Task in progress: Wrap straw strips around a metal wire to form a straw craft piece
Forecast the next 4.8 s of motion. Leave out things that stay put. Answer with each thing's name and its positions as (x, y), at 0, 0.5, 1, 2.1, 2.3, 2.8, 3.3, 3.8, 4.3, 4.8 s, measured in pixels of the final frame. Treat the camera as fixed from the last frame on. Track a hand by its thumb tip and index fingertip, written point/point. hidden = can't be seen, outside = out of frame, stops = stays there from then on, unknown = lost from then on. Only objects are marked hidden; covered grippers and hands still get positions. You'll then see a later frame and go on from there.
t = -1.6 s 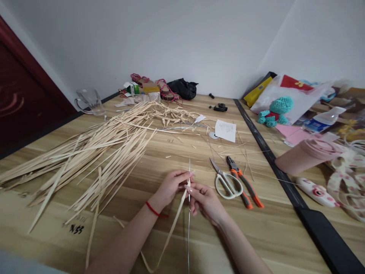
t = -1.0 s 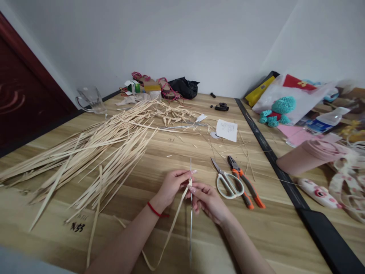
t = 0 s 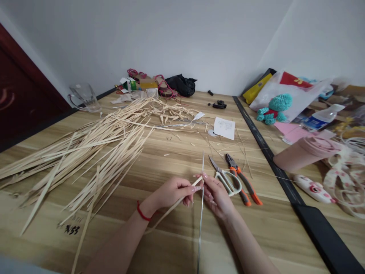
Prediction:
thin metal wire: (201, 213) (202, 210) (202, 210) (199, 214) (203, 214) (195, 214) (195, 213) (196, 214) (195, 214) (191, 214)
pale flat straw strip: (168, 212) (163, 208) (163, 204) (135, 212) (193, 185) (189, 180) (170, 207) (171, 208) (166, 204) (171, 206)
left hand: (200, 189)/(192, 203) (195, 187)/(188, 199) (191, 184)/(185, 197) (191, 186)/(186, 194) (196, 193)/(190, 199) (195, 175)/(194, 175) (196, 178)/(193, 183) (199, 182)/(195, 184) (194, 176)/(191, 181) (188, 172)/(185, 177)
right hand: (204, 175)/(195, 176) (204, 179)/(198, 173) (203, 180)/(196, 172) (200, 178)/(194, 176) (200, 176)/(194, 177) (192, 182)/(188, 171) (197, 178)/(190, 173) (199, 176)/(196, 180) (203, 176)/(199, 176) (216, 172)/(216, 172)

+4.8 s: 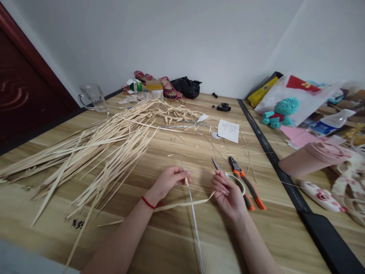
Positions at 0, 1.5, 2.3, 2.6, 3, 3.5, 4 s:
pale flat straw strip: (174, 205) (173, 220) stops
left hand: (191, 173)/(189, 178) (193, 173)/(192, 177) (196, 177)/(195, 182) stops
right hand: (219, 174)/(219, 174) (200, 188)/(195, 184) (199, 190)/(201, 185) stops

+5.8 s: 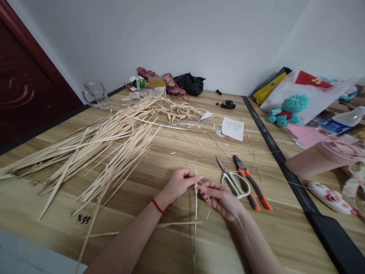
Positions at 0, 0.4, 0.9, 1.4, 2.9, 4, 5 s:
right hand: (202, 190)/(201, 187) (202, 191)/(201, 188) (202, 190)/(201, 188) (202, 190)/(201, 188) (200, 191)/(197, 195) stops

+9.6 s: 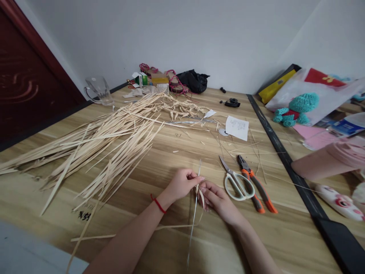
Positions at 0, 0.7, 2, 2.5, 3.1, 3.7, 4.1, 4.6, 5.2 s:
right hand: (202, 188)/(202, 197) (202, 189)/(201, 196) (202, 187)/(201, 195) (202, 191)/(202, 197) (202, 191)/(202, 196) (201, 190)/(201, 196) (202, 193)/(197, 195) (203, 199)/(195, 190) (199, 197)/(194, 191)

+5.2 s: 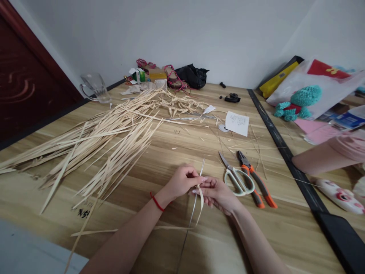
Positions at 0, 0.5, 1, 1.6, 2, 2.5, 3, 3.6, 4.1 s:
thin metal wire: (192, 213) (192, 213) (197, 213) (201, 213) (203, 213) (199, 210) (195, 208) stops
pale flat straw strip: (170, 228) (169, 225) (163, 218) (171, 172) (170, 147) (174, 138) (175, 138) (190, 143) (240, 159)
left hand: (205, 179)/(197, 184) (210, 181)/(198, 186) (200, 181)/(207, 183) (189, 157)/(193, 161) (162, 144)/(159, 139) (201, 172)/(209, 169) (201, 169)/(212, 175) (206, 177)/(210, 178) (208, 177)/(213, 177)
right hand: (197, 193)/(193, 188) (198, 191)/(195, 190) (201, 188)/(201, 184) (201, 189)/(205, 189) (205, 184)/(206, 184) (206, 182)/(202, 178) (202, 185)/(200, 180) (204, 184)/(202, 179) (229, 167)/(226, 166)

